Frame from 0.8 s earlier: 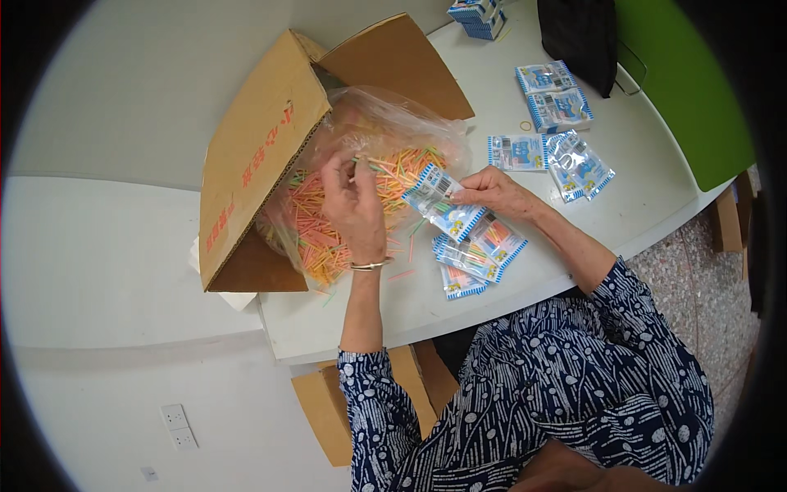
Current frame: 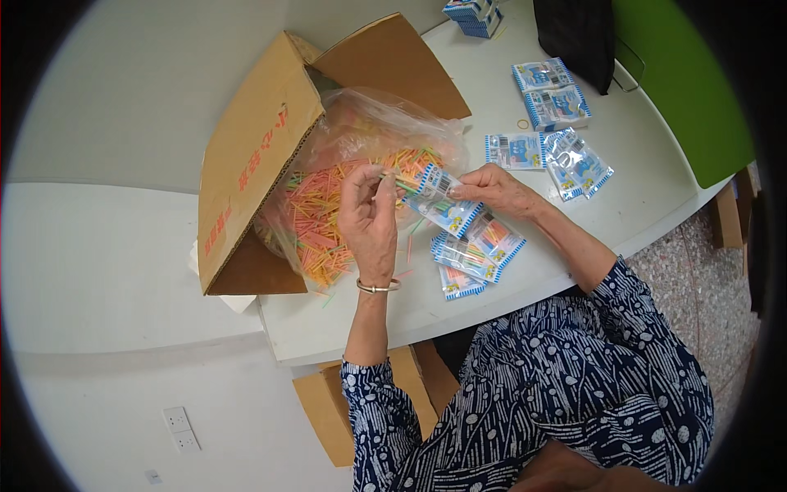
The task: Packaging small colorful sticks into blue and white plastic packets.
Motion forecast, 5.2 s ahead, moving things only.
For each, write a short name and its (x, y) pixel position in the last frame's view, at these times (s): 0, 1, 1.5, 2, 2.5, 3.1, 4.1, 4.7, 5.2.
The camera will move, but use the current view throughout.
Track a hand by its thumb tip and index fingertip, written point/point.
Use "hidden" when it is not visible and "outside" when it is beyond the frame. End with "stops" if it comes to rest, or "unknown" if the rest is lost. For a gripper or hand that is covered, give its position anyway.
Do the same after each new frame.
blue and white plastic packet: (444, 202) (440, 194) (440, 201) (448, 197) (444, 203) (468, 237) (484, 246) stops
blue and white plastic packet: (514, 151) (514, 151) (514, 151) (514, 151) (514, 151) (511, 152) (466, 200) (468, 220) (456, 221)
left hand: (391, 178)/(383, 167) (436, 193)/(415, 165) (444, 195)/(420, 167) (452, 194)/(423, 163) (444, 203)/(421, 179) (461, 227)/(447, 205) (456, 206)/(451, 202) (443, 217)/(444, 209) (381, 183)/(379, 176)
right hand: (455, 196)/(446, 198) (450, 202)/(438, 197) (454, 222)/(446, 219) (460, 216)/(452, 214) (457, 221)/(452, 217) (505, 161)/(513, 152) (478, 202)/(473, 175) (471, 210)/(472, 211) (463, 212)/(469, 221)

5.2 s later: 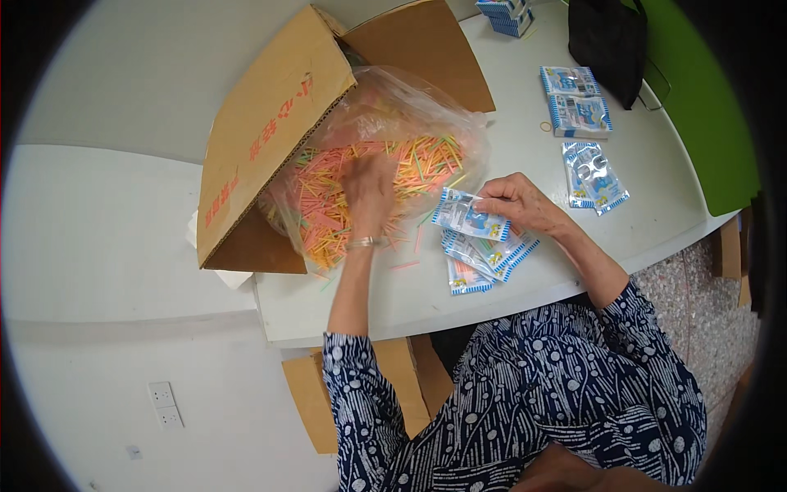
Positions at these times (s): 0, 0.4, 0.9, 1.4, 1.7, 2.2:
blue and white plastic packet: (471, 215) (471, 208) (471, 205) (475, 195) (477, 191) (472, 196)
bunch of mostly pink sticks: hidden hidden hidden hidden (371, 168) (406, 161)
left hand: (395, 169)/(393, 162) (375, 151)/(366, 132) (377, 147)/(371, 129) (367, 161)/(358, 150) (374, 168)/(374, 168) (411, 149)/(425, 153)
right hand: (478, 207)/(482, 217) (478, 199)/(482, 213) (477, 197)/(480, 209) (480, 189)/(484, 202) (479, 187)/(485, 202) (477, 193)/(473, 201)

